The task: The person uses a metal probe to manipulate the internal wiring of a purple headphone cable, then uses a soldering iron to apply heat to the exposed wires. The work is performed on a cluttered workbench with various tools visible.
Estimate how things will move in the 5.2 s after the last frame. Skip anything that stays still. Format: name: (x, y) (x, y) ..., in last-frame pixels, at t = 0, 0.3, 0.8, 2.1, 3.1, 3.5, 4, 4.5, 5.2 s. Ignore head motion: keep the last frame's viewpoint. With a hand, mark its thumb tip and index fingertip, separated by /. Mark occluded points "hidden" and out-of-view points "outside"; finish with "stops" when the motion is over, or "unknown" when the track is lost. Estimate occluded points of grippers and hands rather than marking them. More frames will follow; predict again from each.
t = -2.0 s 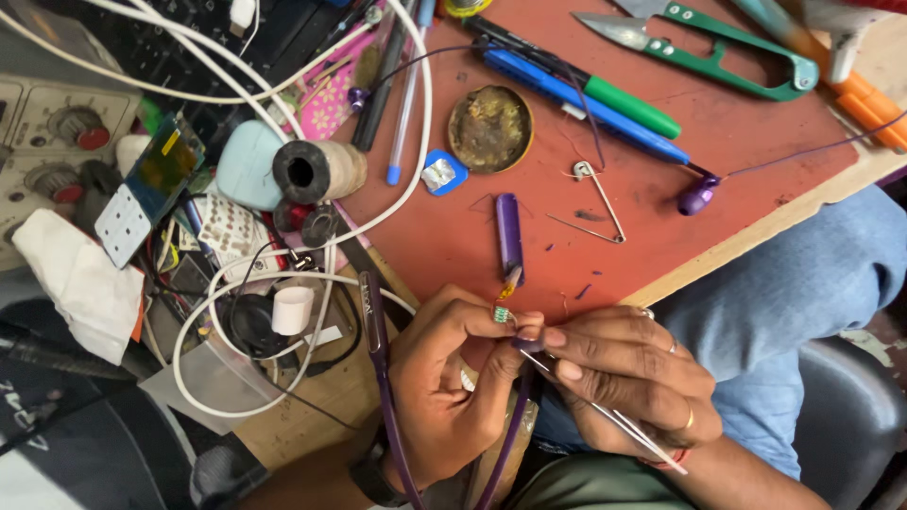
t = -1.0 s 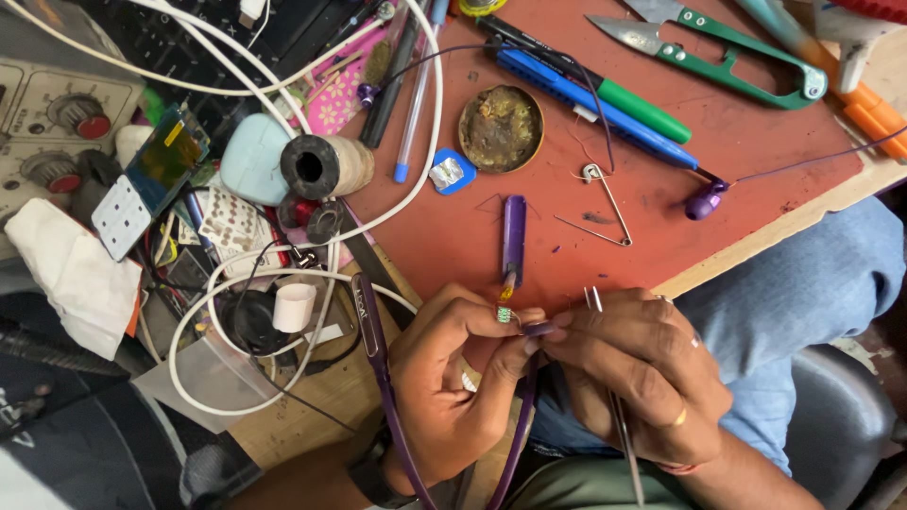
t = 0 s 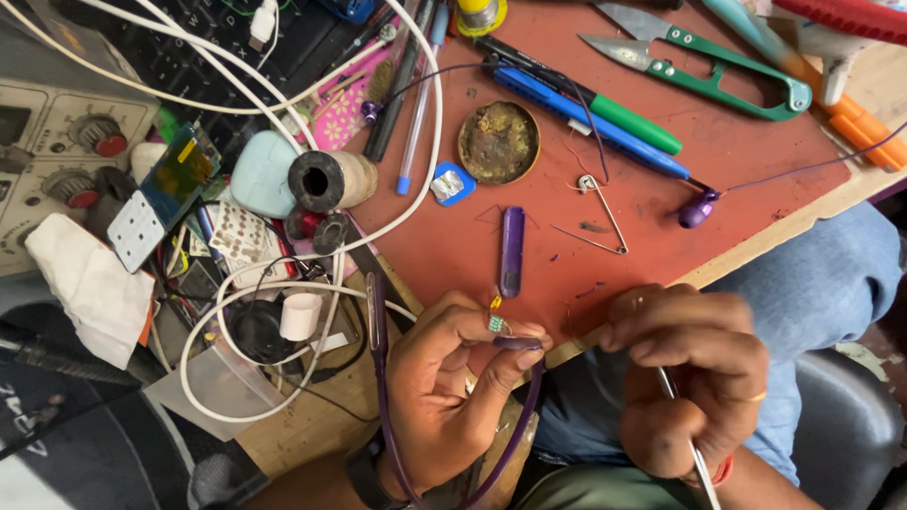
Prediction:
left hand: (528, 352)/(525, 336) (526, 353)/(527, 336) (531, 349)/(525, 328) (527, 350)/(529, 329) (516, 354)/(520, 341) (512, 353)/(515, 332) (517, 359)/(519, 335) stops
right hand: (689, 422)/(667, 351) (689, 389)/(722, 338) (597, 380)/(619, 372) (595, 381)/(616, 370) (577, 379)/(600, 376) (613, 364)/(658, 347) (562, 357)/(576, 331) (545, 363)/(566, 346) (559, 378)/(571, 334)

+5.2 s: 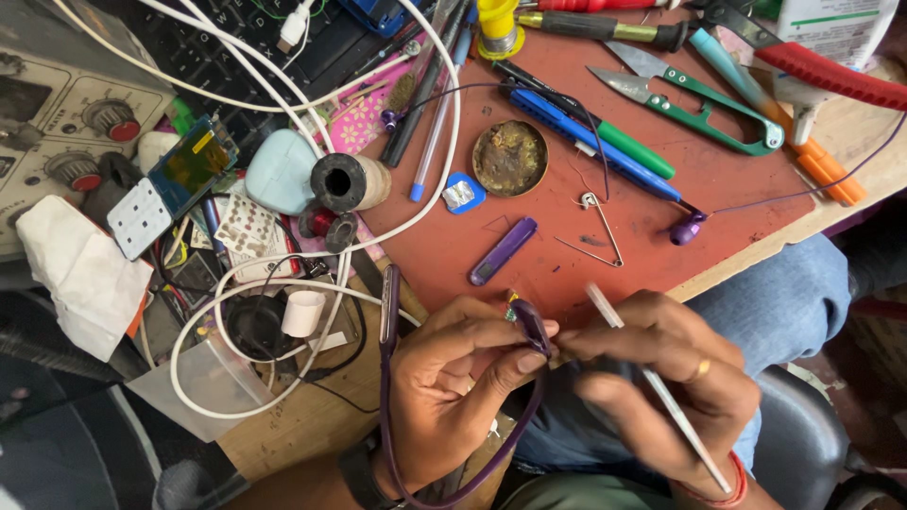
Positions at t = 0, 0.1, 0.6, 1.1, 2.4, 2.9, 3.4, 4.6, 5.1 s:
left hand: (530, 361)/(536, 332) (531, 359)/(537, 329) (528, 359)/(534, 329) (530, 356)/(536, 328) (520, 370)/(525, 348) (540, 369)/(539, 346) (550, 366)/(553, 344) (543, 361)/(549, 340) (529, 355)/(528, 336)
right hand: (571, 372)/(582, 332) (615, 402)/(612, 330) (601, 389)/(609, 369) (595, 383)/(600, 362) (585, 380)/(591, 369) (610, 389)/(608, 370) (623, 391)/(621, 371) (584, 341)/(610, 338) (571, 344)/(588, 342)

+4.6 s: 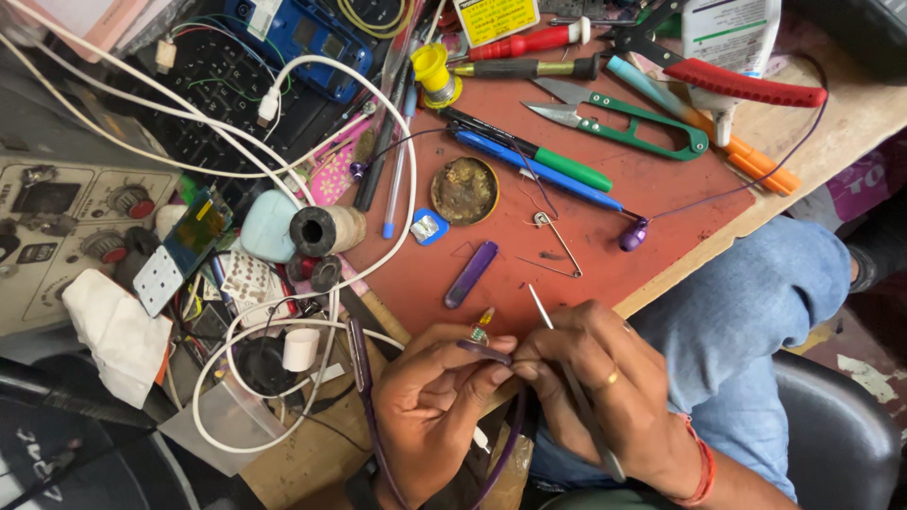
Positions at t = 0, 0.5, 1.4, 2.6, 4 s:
left hand: (499, 372)/(501, 353) (481, 368)/(479, 350) (463, 367)/(465, 341) (453, 368)/(455, 342) (433, 360)/(434, 342)
right hand: (524, 351)/(537, 345) (516, 355)/(524, 351) (542, 374)/(546, 364) (520, 401)/(507, 370) (497, 394)/(509, 379)

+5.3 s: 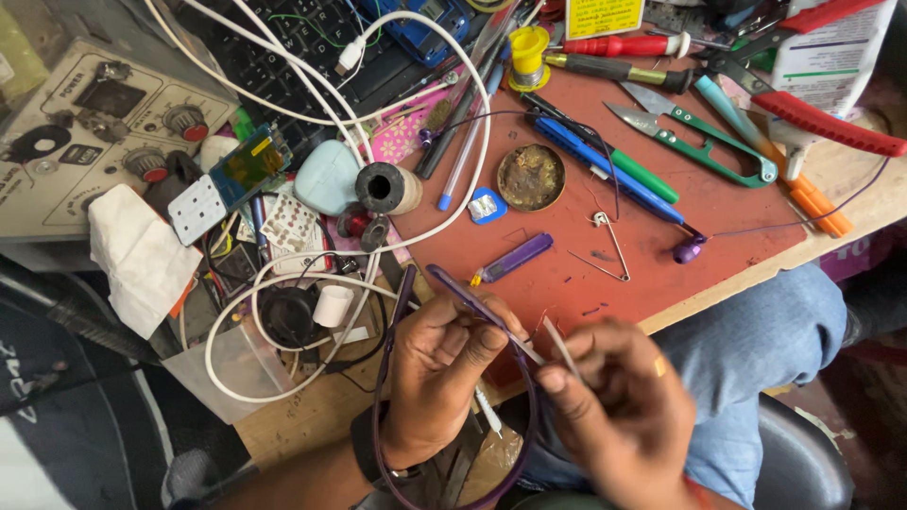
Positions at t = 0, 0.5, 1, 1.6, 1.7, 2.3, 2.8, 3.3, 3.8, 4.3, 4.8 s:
left hand: (502, 333)/(506, 320) (512, 339)/(515, 326) (516, 351)/(519, 339) (520, 365)/(527, 359) (522, 369)/(525, 361) (518, 374)/(519, 353) (534, 387)/(533, 385) (527, 386)/(531, 377) stops
right hand: (549, 367)/(568, 338) (567, 388)/(586, 374) (595, 378)/(606, 362) (599, 400)/(585, 409) (589, 407)/(577, 395) (602, 438)/(602, 443) (615, 433)/(591, 423) (609, 432)/(622, 420) (612, 434)/(616, 419) (613, 433)/(615, 422) (605, 438)/(610, 419)

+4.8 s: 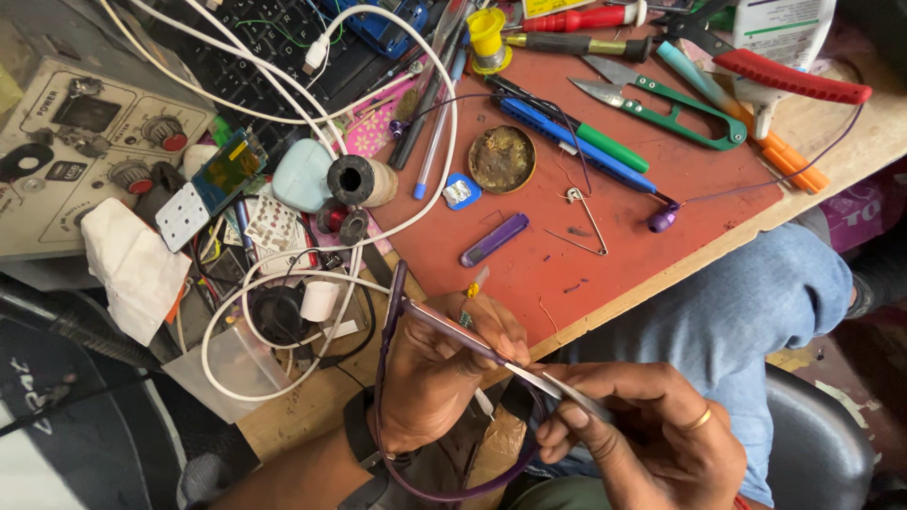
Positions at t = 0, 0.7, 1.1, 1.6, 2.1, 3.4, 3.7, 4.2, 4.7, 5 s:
left hand: (495, 357)/(492, 350) (502, 357)/(499, 349) (501, 363)/(501, 354) (490, 353)/(499, 347) (508, 359)/(499, 345) (516, 369)/(513, 363) (512, 363)/(512, 357) (506, 363)/(502, 356) (514, 379)/(518, 363) (512, 398)/(518, 383)
right hand: (575, 406)/(580, 386) (583, 404)/(584, 386) (572, 397)/(570, 370) (579, 404)/(584, 381) (578, 397)/(585, 388) (595, 382)/(603, 351) (587, 398)/(620, 365) (581, 421)/(594, 397) (590, 413)/(664, 420) (595, 416)/(601, 427)

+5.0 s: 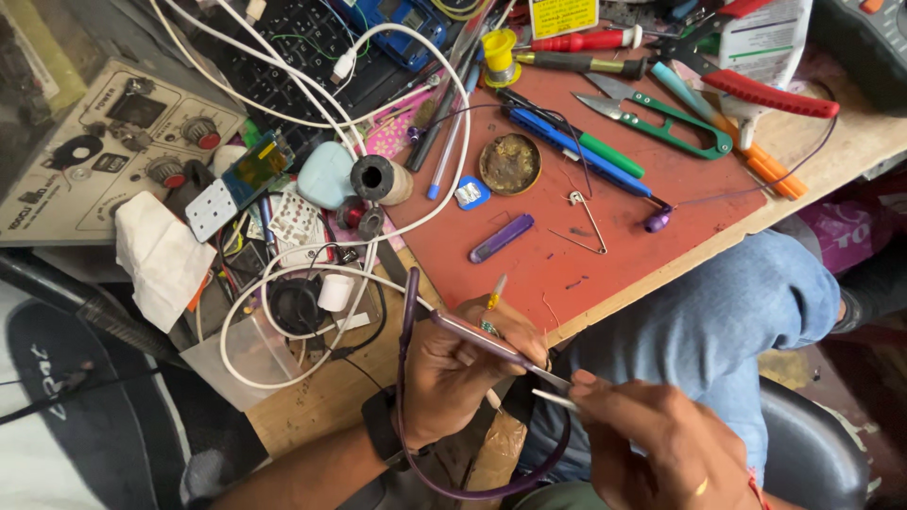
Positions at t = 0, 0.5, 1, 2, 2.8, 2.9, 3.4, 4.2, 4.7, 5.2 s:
left hand: (521, 368)/(526, 355) (530, 371)/(537, 347) (523, 361)/(521, 329) (468, 321)/(480, 303) (447, 289)/(483, 296) (448, 287)/(483, 294) (457, 298)/(492, 298) (459, 320)/(484, 307) (487, 329)/(499, 313) (487, 341)/(495, 323)
right hand: (596, 386)/(602, 388) (582, 394)/(596, 370) (582, 378)/(573, 357) (673, 361)/(635, 322) (632, 347)/(603, 322) (630, 348)/(601, 323) (602, 368)/(594, 341) (556, 381)/(555, 350) (536, 360)/(544, 345) (555, 348)/(534, 356)

